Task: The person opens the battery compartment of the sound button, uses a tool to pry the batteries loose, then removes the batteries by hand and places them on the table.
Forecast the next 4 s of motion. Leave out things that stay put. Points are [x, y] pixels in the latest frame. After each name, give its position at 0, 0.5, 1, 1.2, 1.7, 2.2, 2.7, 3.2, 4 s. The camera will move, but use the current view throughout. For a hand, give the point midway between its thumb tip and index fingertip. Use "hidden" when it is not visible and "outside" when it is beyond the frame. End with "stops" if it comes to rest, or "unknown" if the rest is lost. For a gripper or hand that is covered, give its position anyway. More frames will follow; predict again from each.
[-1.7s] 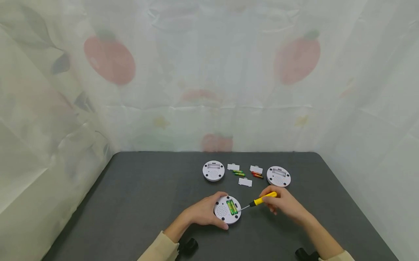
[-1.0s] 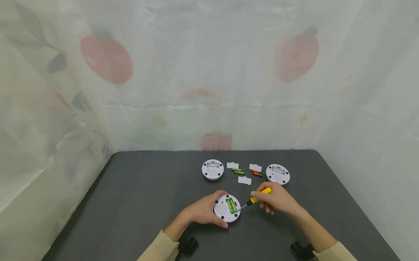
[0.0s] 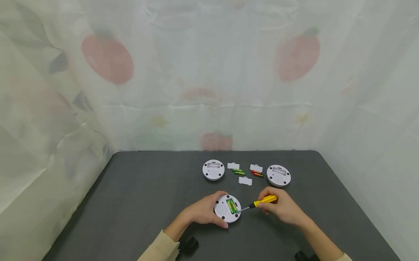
yellow-handled screwdriver: [258, 204] [259, 201] [254, 192] [252, 192] [249, 193] [249, 193] [245, 190] stops
right hand: [255, 205] [256, 201] [251, 193] [249, 193] [245, 196] [244, 195] [240, 189] [240, 190] [242, 186]

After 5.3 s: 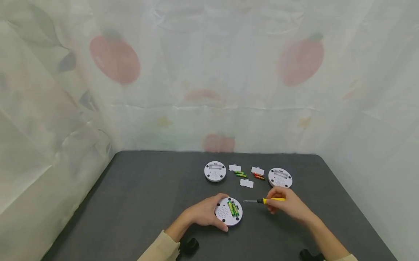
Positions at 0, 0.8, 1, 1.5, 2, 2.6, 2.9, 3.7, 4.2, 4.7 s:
yellow-handled screwdriver: [264, 201] [306, 189] [311, 184] [314, 181] [311, 185] [306, 188] stops
right hand: [262, 203] [301, 190] [309, 185] [315, 183] [311, 186] [308, 186] [306, 180] [284, 176] [270, 181] [256, 191]

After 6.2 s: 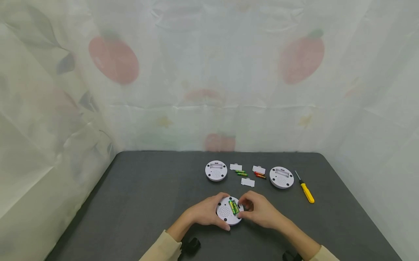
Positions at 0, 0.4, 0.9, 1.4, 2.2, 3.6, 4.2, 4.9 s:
green battery: [236, 207] [235, 206] [236, 205] [244, 195] [248, 189] stops
right hand: [233, 212] [234, 209] [235, 207] [245, 197] [249, 190] [233, 194] [225, 205] [231, 206]

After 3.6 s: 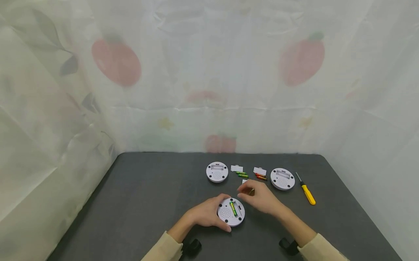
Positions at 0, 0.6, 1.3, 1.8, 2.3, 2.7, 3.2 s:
green battery: [234, 210] [233, 209] [236, 211] [241, 210] [249, 198] [251, 194] [250, 192]
right hand: [234, 195] [226, 206] [232, 207] [241, 211] [250, 201] [252, 196] [252, 196]

